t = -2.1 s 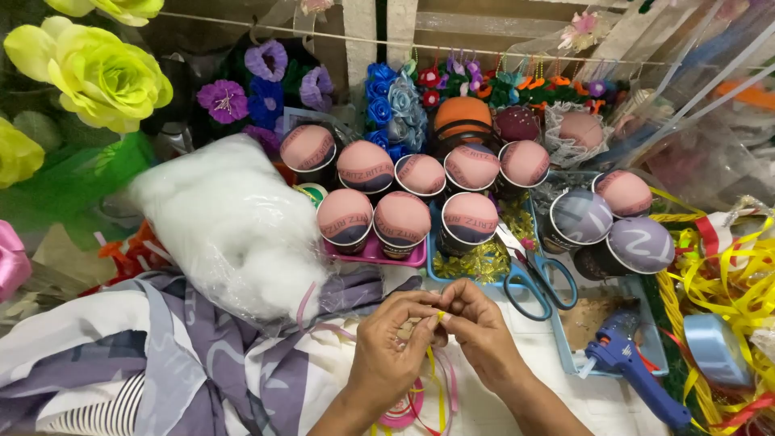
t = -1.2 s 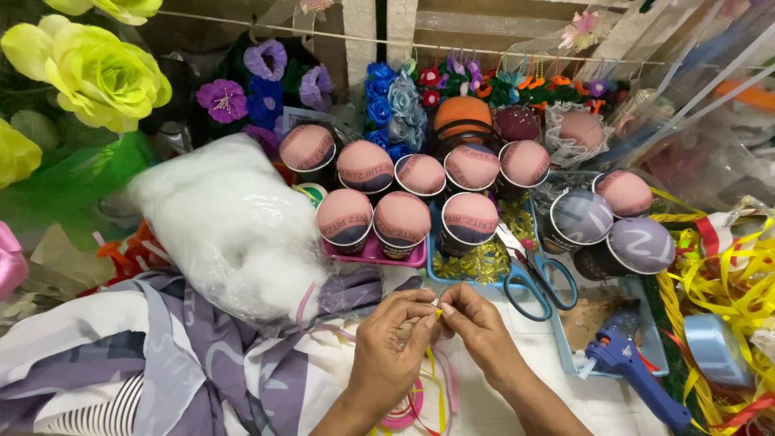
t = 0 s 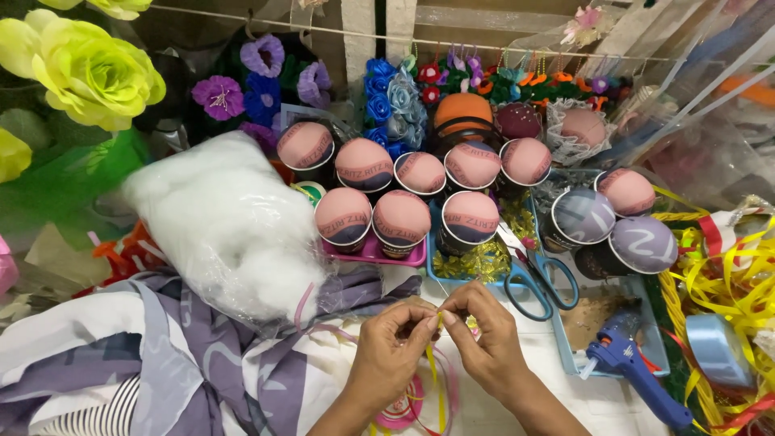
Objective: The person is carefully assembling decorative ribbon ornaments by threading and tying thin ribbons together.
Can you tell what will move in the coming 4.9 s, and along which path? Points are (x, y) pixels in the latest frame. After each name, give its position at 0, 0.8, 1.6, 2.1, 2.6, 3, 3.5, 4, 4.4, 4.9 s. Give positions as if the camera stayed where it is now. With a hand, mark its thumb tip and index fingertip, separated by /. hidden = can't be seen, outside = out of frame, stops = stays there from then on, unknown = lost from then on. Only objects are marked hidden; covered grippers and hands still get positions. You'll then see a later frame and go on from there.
right hand: (445, 312)/(445, 321) (442, 318)/(439, 317) (442, 314)/(435, 306) (442, 317)/(437, 313) (444, 315)/(441, 315) (445, 317)/(442, 316) (440, 319)/(433, 316) (441, 317)/(433, 314) (441, 317)/(430, 305) (442, 318)/(438, 316)

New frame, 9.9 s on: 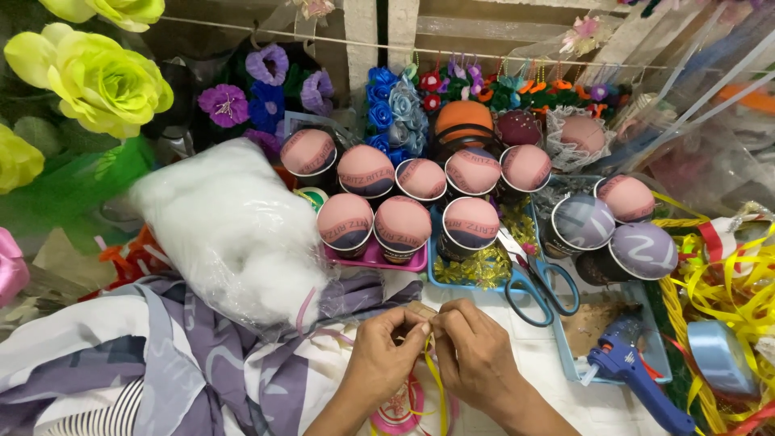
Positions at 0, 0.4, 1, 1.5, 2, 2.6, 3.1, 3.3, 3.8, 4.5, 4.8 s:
sewing needle with thread: hidden hidden hidden hidden hidden hidden hidden hidden hidden (507, 301) (514, 325)
left hand: (423, 328)/(430, 332) (424, 326)/(430, 333) (427, 326)/(435, 327) (429, 326)/(436, 327) (430, 328)/(439, 325) (432, 329)/(434, 331) (429, 328)/(435, 335) (428, 328)/(432, 338) (421, 318)/(425, 327) (417, 311)/(418, 317) (427, 320)/(436, 321)
right hand: (440, 324)/(441, 332) (440, 325)/(441, 338) (439, 321)/(437, 322) (442, 320)/(436, 322) (441, 320)/(442, 324) (438, 320)/(440, 326) (447, 322)/(444, 329) (443, 324)/(442, 328) (438, 325)/(429, 319) (514, 303)/(490, 295) (526, 307)/(507, 313)

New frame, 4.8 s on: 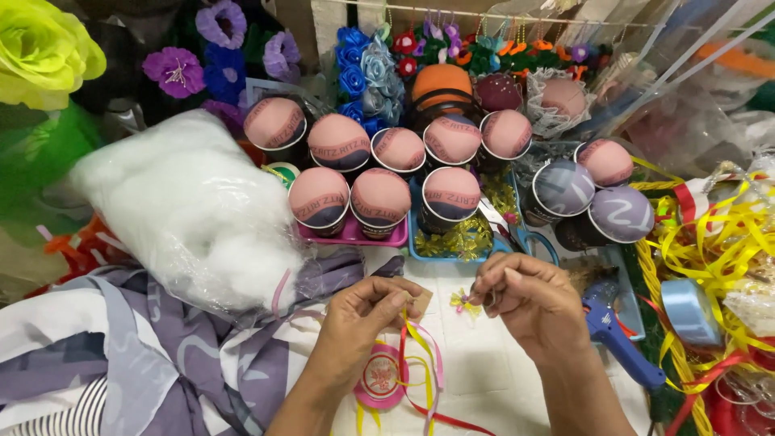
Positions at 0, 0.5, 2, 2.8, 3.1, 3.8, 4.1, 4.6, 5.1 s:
sewing needle with thread: (494, 294) (453, 319) hidden hidden hidden hidden hidden hidden hidden
left hand: (406, 294)/(416, 295) (404, 305)/(407, 321) (403, 301)/(409, 311) (401, 291)/(411, 298) (404, 293)/(411, 301) (407, 292)/(411, 301) (403, 294)/(408, 302) (398, 292)/(404, 302) (399, 289)/(409, 296)
right hand: (507, 275)/(487, 282) (462, 305)/(445, 312) (437, 309)/(428, 294) (460, 289)/(419, 260) (414, 294)/(407, 290) (422, 284)/(421, 294) (416, 285)/(416, 293) (417, 291)/(405, 293) (421, 296)/(404, 288)

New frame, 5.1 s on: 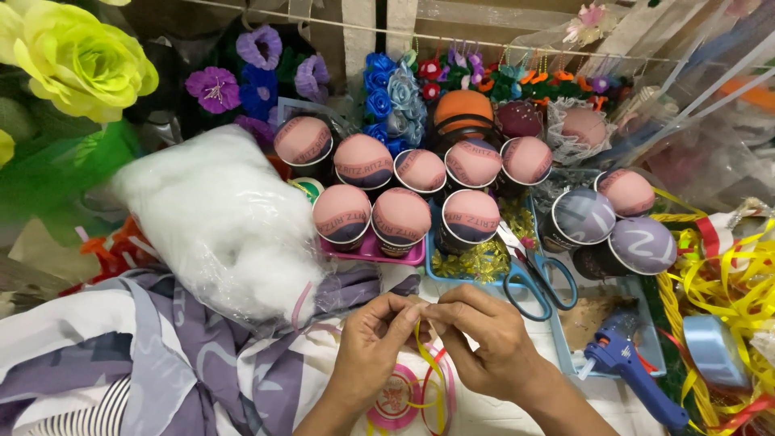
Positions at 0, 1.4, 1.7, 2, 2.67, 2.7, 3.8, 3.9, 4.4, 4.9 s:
left hand: (417, 310)/(427, 317) (405, 307)/(414, 316) (404, 306)/(411, 316) (402, 301)/(412, 310) (408, 304)/(417, 317) (409, 305)/(417, 318) (410, 307)/(416, 322) stops

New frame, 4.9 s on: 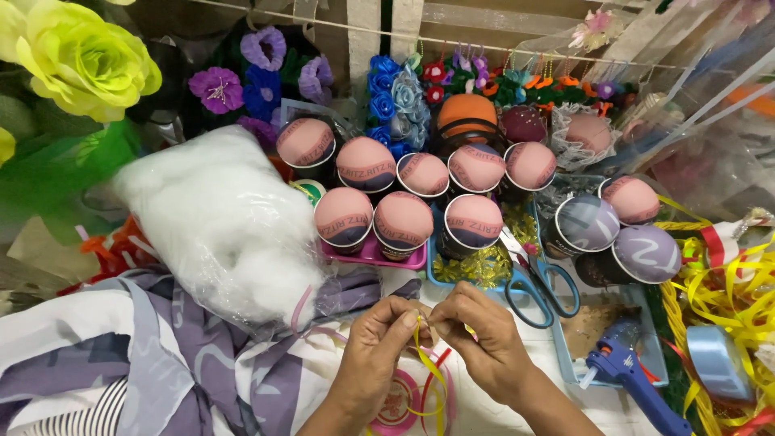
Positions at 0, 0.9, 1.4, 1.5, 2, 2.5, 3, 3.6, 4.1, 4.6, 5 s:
thin yellow ribbon: (427, 361) (429, 363) (429, 360) (427, 359) (425, 360) (427, 365) (436, 371) (405, 342) (424, 371) (420, 365) (427, 367)
left hand: (416, 314)/(423, 328) (419, 316)/(428, 329) (413, 310)/(417, 323) (414, 312)/(419, 323) (412, 309)/(415, 327) (425, 318)/(429, 329) (433, 318)/(434, 334) (391, 294)/(397, 306) (419, 317)/(420, 325) stops
right hand: (438, 319)/(433, 325) (442, 320)/(437, 326) (434, 315)/(443, 327) (437, 315)/(445, 328) (438, 310)/(427, 297) (432, 320)/(427, 316) (443, 321)/(438, 326) (451, 307)/(446, 302) (427, 320)/(417, 310) (430, 314)/(426, 313) (433, 316)/(429, 312)

